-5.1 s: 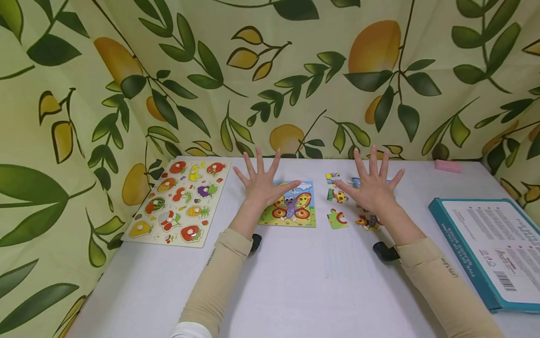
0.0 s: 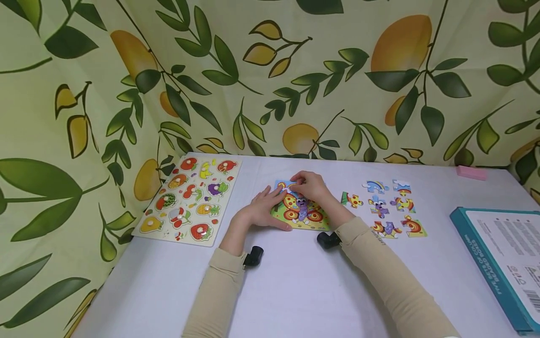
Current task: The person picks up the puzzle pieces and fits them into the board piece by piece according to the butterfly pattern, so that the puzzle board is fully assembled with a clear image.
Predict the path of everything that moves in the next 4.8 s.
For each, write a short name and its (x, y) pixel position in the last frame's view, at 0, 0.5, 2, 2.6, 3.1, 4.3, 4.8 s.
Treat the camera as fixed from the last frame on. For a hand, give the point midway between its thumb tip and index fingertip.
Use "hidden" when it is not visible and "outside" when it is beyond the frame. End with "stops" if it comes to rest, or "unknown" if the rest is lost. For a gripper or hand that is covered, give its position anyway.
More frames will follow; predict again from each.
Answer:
rainbow puzzle piece: (375, 187) (375, 187) (354, 180) (300, 190) stops
right hand: (294, 184) (316, 176) (366, 176) (313, 184) (309, 185) (308, 185) (307, 190)

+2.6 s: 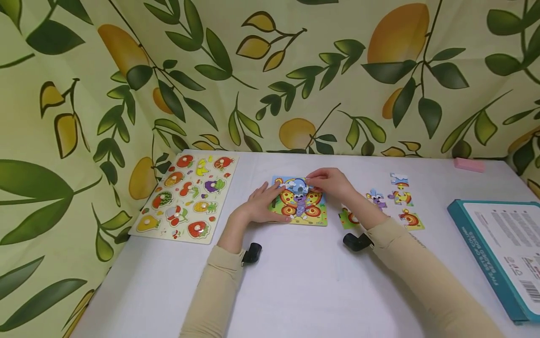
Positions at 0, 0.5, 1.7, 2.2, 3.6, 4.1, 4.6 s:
cloud corner puzzle piece: (399, 179) (399, 179) (399, 179) (399, 179) hidden (401, 179) (375, 173)

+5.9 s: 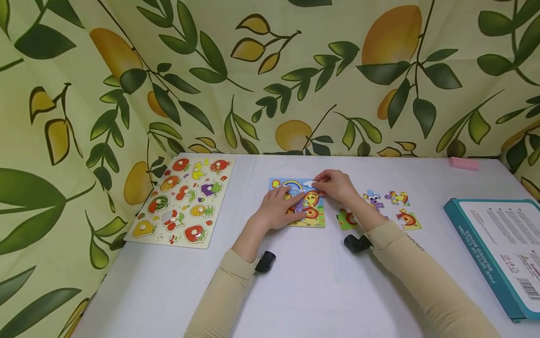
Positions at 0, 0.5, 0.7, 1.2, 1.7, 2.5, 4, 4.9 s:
tree and wing puzzle piece: hidden hidden hidden hidden hidden hidden (346, 193) (282, 197)
right hand: (318, 184) (317, 183) (317, 183) (317, 183) (317, 188) (317, 188) (356, 196) (291, 195)

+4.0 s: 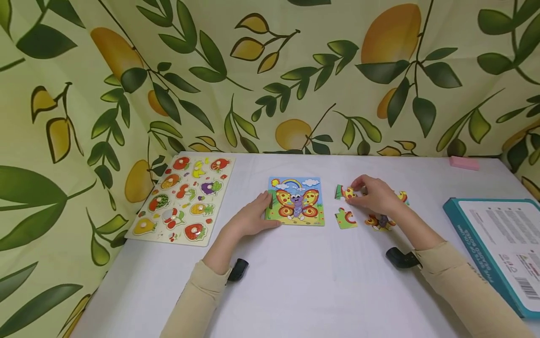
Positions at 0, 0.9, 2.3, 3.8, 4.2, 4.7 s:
tree and wing puzzle piece: (345, 192) (281, 195) stops
right hand: (355, 195) (291, 194) (290, 193) (289, 198) stops

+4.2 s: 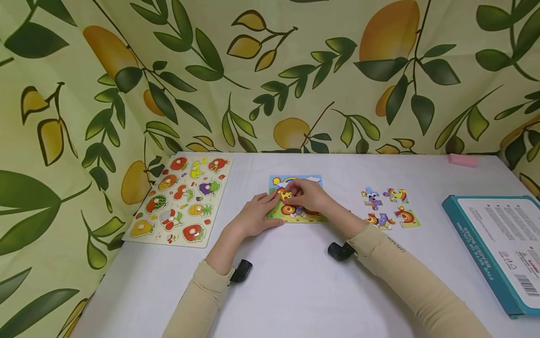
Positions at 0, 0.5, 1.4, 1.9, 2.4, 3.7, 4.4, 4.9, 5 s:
butterfly face puzzle piece: (371, 197) (371, 197) (372, 197) (373, 196) (367, 192) (297, 195) stops
right hand: (288, 197) (289, 197) (338, 190) (377, 198) (373, 190) (303, 191) stops

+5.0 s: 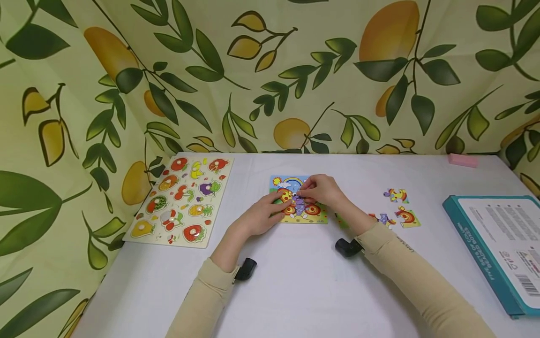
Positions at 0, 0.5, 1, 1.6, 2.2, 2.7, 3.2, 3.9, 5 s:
yellow wing puzzle piece: (396, 194) (396, 194) (396, 194) (396, 194) (396, 194) (396, 194) (389, 191) (381, 187) (311, 195)
right hand: (304, 194) (304, 194) (303, 193) (303, 194) (304, 192) (305, 195) (384, 185) (395, 184) (323, 191)

